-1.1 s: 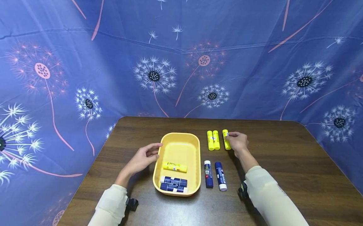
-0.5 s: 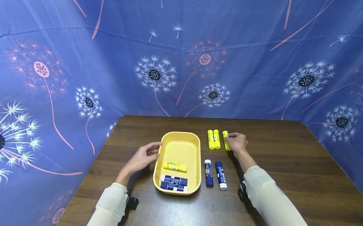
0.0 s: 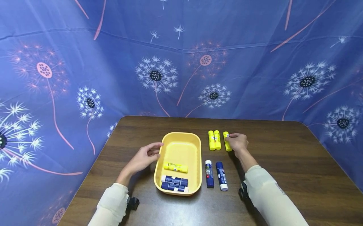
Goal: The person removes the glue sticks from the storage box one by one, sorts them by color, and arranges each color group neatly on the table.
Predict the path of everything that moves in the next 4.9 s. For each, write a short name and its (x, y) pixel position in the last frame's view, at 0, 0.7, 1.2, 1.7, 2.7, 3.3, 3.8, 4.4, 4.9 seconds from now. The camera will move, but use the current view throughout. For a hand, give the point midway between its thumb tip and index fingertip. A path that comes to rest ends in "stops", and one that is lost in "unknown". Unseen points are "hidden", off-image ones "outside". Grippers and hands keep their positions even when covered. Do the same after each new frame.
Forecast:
yellow glue stick: (176, 168) (176, 168) (176, 168) (176, 168) (176, 168) (176, 168) (175, 164) (184, 150) (199, 144)
right hand: (232, 138) (228, 125) (201, 132) (179, 148) (174, 167) (174, 169) (174, 165) (184, 149) (199, 142)

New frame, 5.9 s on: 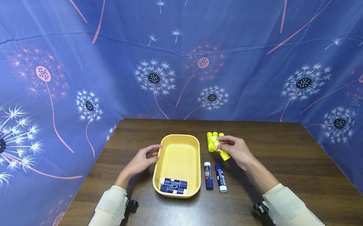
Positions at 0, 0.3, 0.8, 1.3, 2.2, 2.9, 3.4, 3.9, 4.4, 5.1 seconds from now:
yellow glue stick: (220, 148) (228, 150) (236, 143) stops
right hand: (221, 143) (230, 143) (240, 138) (240, 138) (238, 140) (238, 140) (242, 134) (224, 129) (203, 141) (180, 161)

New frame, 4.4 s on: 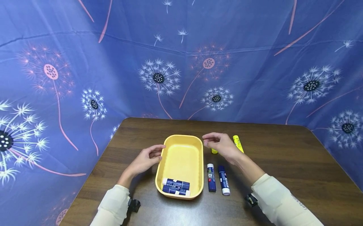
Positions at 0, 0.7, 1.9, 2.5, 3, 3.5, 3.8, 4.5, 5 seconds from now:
blue glue stick: (176, 183) (176, 183) (176, 184) (176, 184) (177, 176) (185, 160) (192, 155) (209, 153) (221, 157)
right hand: (207, 142) (184, 162) (175, 186) (175, 187) (175, 177) (184, 160) (192, 153) (211, 149) (225, 154)

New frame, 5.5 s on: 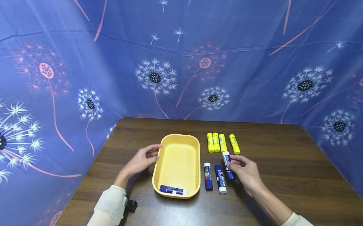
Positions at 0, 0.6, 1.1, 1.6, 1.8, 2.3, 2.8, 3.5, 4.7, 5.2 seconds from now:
blue glue stick: (229, 166) (234, 174) (233, 177) (232, 179) stops
right hand: (233, 162) (238, 171) (237, 174) (237, 174) (238, 173) (236, 157) (210, 155) (190, 161) (169, 188) (170, 192)

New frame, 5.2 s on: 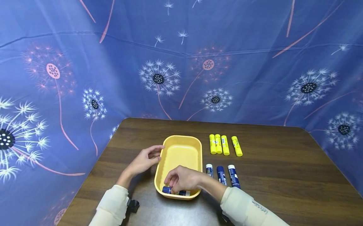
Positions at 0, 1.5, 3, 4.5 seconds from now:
blue glue stick: (176, 191) (176, 177) (223, 168) hidden
right hand: (172, 193) (174, 176) (224, 160) unknown

